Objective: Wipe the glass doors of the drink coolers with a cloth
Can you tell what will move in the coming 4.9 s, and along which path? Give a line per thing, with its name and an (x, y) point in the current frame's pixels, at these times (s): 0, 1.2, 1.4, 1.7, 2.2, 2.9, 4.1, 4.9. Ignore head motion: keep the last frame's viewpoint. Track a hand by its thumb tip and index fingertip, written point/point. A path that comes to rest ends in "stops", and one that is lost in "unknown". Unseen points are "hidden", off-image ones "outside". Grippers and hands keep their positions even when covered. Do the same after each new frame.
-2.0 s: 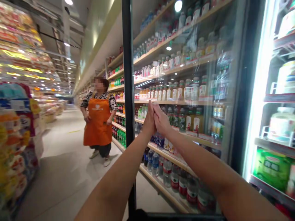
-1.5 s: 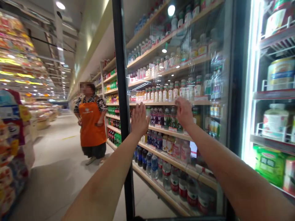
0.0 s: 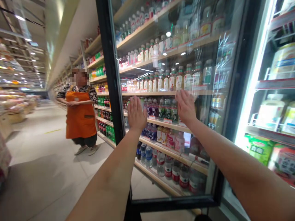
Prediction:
small white cloth: (188, 96) (175, 98) (171, 98) (185, 93) (177, 97) (173, 96) (191, 95) (177, 91)
left hand: (144, 110)/(138, 98) (144, 109)/(138, 98) (144, 110)/(138, 98) (144, 109)/(138, 98) (144, 109)/(138, 98) (144, 109)/(138, 98) (147, 106)/(141, 94) (153, 102)/(151, 89)
right hand: (180, 103)/(175, 92) (170, 105)/(162, 96) (169, 104)/(162, 94) (177, 99)/(172, 89) (174, 102)/(167, 93) (170, 102)/(162, 94) (183, 104)/(178, 92) (174, 92)/(168, 81)

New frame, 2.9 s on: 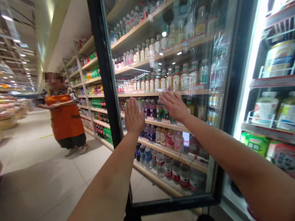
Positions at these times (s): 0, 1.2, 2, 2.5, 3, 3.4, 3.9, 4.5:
small white cloth: (171, 96) (189, 95) (174, 91) (174, 93) (171, 101) (173, 107) (163, 103) (169, 103)
left hand: (142, 110)/(135, 99) (145, 107)/(138, 95) (151, 103)/(148, 90) (151, 103)/(148, 90) (167, 106)/(170, 95) (171, 108)/(169, 95) (165, 107)/(165, 93) (162, 107)/(172, 101)
right hand: (168, 103)/(160, 95) (181, 104)/(175, 92) (172, 92)/(165, 82) (172, 101)/(166, 90) (185, 90)/(189, 75) (183, 99)/(186, 87) stops

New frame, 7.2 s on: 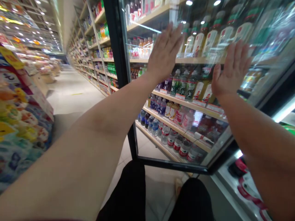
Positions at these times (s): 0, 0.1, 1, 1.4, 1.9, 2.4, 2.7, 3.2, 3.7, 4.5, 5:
small white cloth: (189, 71) (189, 72) (197, 68) (203, 65) (194, 43) (181, 48) (173, 50) (174, 56) (174, 61) (178, 60) (183, 65)
left hand: (174, 56)/(185, 42) (179, 75)/(193, 67) (190, 79)/(205, 74) (194, 75)/(210, 67) (183, 66)/(196, 55) (169, 63)/(178, 43) (169, 74)/(178, 59) (163, 59)/(163, 40) (176, 70)/(173, 46) (163, 68)/(159, 45) (160, 69)/(157, 46)
right hand: (217, 65)/(230, 44) (218, 64)/(231, 45) (216, 66)/(230, 45) (216, 66)/(232, 45) (217, 65)/(233, 44) (218, 64)/(232, 44) (218, 64)/(232, 44) (218, 66)/(231, 45) (174, 70)/(170, 53) (175, 71)/(167, 61) (177, 75)/(167, 68)

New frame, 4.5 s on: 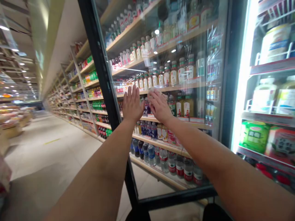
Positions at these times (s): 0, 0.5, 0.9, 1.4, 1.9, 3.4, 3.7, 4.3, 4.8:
small white cloth: (156, 94) (160, 96) (161, 100) (164, 96) (170, 89) (179, 100) (190, 97) (203, 92) (197, 90)
right hand: (155, 101)/(148, 96) (158, 103)/(149, 100) (159, 106)/(152, 105) (164, 104)/(154, 100) (168, 100)/(159, 93) (179, 105)/(170, 98) (187, 103)/(181, 93) (202, 96)/(201, 87) unknown

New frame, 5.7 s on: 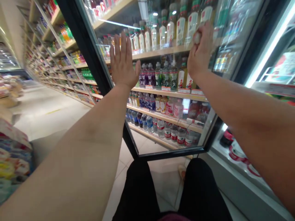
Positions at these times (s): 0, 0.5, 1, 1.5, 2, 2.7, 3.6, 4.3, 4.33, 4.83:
small white cloth: (198, 38) (175, 50) (165, 55) (158, 47) (150, 53) (147, 37) (161, 52) (164, 61) (159, 65) (147, 48)
left hand: (146, 63)/(132, 33) (148, 66)/(131, 36) (149, 70)/(135, 36) (146, 72)/(133, 36) (146, 70)/(134, 35) (143, 65)/(130, 32) (141, 64)/(130, 36) (141, 64)/(129, 36) (141, 63)/(129, 36) (146, 70)/(153, 49)
right hand: (194, 54)/(196, 32) (173, 61)/(167, 45) (162, 61)/(150, 49) (156, 56)/(144, 43) (149, 64)/(137, 55) (143, 46)/(131, 29) (158, 63)/(146, 54) (160, 69)/(148, 59) (158, 73)/(145, 64) (146, 66)/(137, 47)

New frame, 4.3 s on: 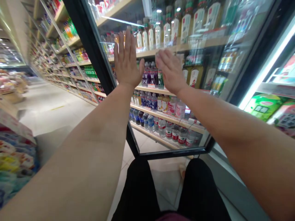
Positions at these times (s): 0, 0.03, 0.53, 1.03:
small white cloth: (168, 60) (163, 65) (151, 47) (153, 54)
left hand: (145, 63)/(133, 35) (145, 63)/(133, 35) (150, 70)/(158, 49) (155, 62)/(159, 49)
right hand: (163, 69)/(152, 58) (161, 73)/(149, 63) (149, 65)/(141, 46) (207, 44)/(223, 26)

